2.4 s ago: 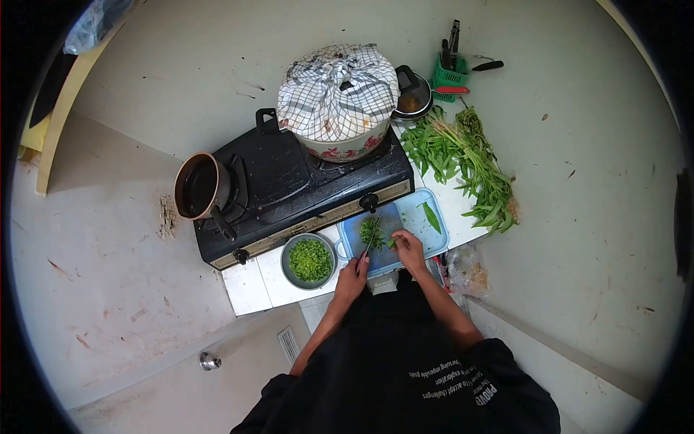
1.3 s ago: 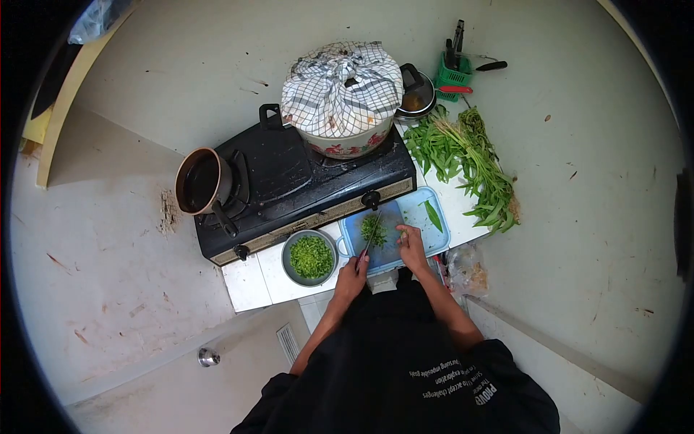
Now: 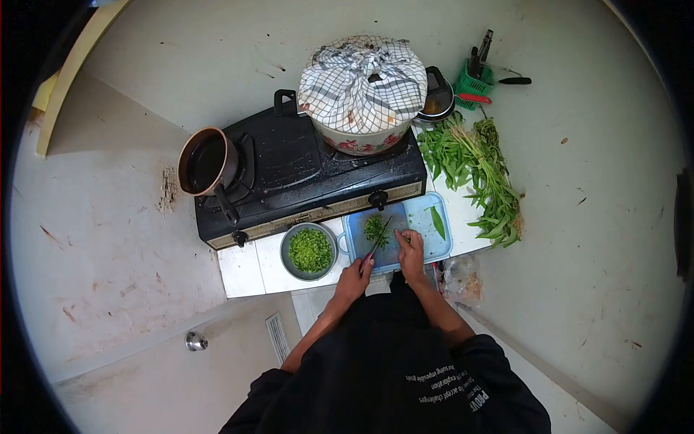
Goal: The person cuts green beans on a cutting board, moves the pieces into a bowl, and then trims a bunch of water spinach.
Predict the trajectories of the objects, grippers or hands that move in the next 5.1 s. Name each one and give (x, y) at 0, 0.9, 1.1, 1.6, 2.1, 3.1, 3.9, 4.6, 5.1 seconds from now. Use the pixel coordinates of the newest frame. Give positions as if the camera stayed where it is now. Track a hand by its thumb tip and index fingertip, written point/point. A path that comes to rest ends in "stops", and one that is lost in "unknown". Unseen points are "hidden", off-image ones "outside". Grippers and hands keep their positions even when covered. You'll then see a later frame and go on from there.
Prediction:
knife with a red handle: (374, 248) (387, 253) (387, 253) (387, 251) (385, 247) (386, 245) (389, 251) stops
left hand: (372, 261)/(364, 267) (384, 266)/(377, 271) stops

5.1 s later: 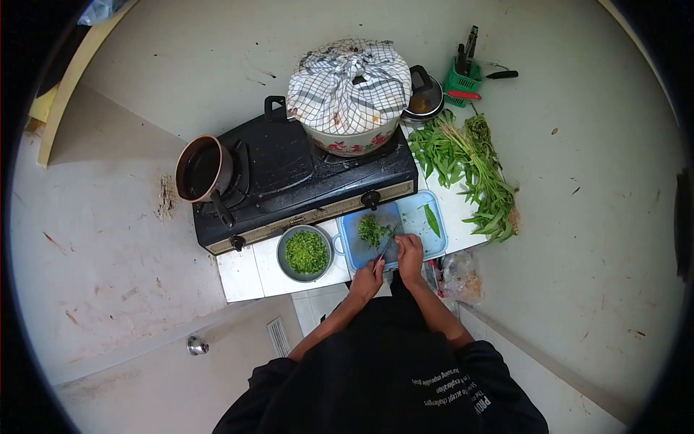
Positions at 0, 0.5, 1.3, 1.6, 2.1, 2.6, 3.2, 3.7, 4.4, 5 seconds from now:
right hand: (401, 242)/(398, 238) (402, 243)/(399, 239) (402, 243)/(399, 238) (404, 245)/(399, 239) (402, 241)/(400, 236) (403, 240)/(401, 238) (398, 249)/(398, 240) (396, 255)/(398, 240) (395, 259)/(399, 240) (399, 255)/(404, 239)

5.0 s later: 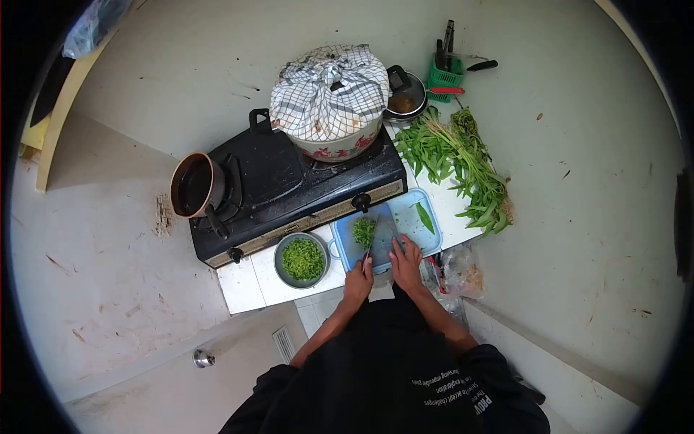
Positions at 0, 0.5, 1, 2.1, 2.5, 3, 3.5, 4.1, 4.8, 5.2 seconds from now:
long flat green bean: (425, 218) (420, 210) (423, 205) (393, 234) (387, 234) stops
left hand: (369, 260)/(365, 265) (367, 269)/(361, 273) (366, 268)/(361, 272) (355, 262)/(350, 268) (356, 262)/(351, 269) (370, 266)/(363, 270) stops
right hand: (393, 254)/(398, 238) (420, 212)/(421, 202) (424, 206)/(423, 200) (403, 241)/(405, 236) (399, 241)/(398, 235) (395, 249)/(393, 240) (398, 240)/(397, 236) (396, 250)/(392, 242) (392, 252)/(389, 240) (390, 247)/(387, 240)

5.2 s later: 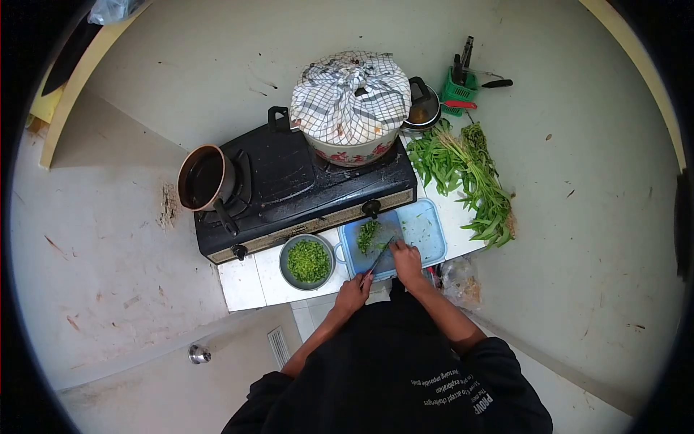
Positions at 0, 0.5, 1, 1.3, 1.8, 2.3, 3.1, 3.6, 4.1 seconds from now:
long flat green bean: (390, 244) (389, 246) (393, 256) (391, 259) (387, 257) (387, 253) stops

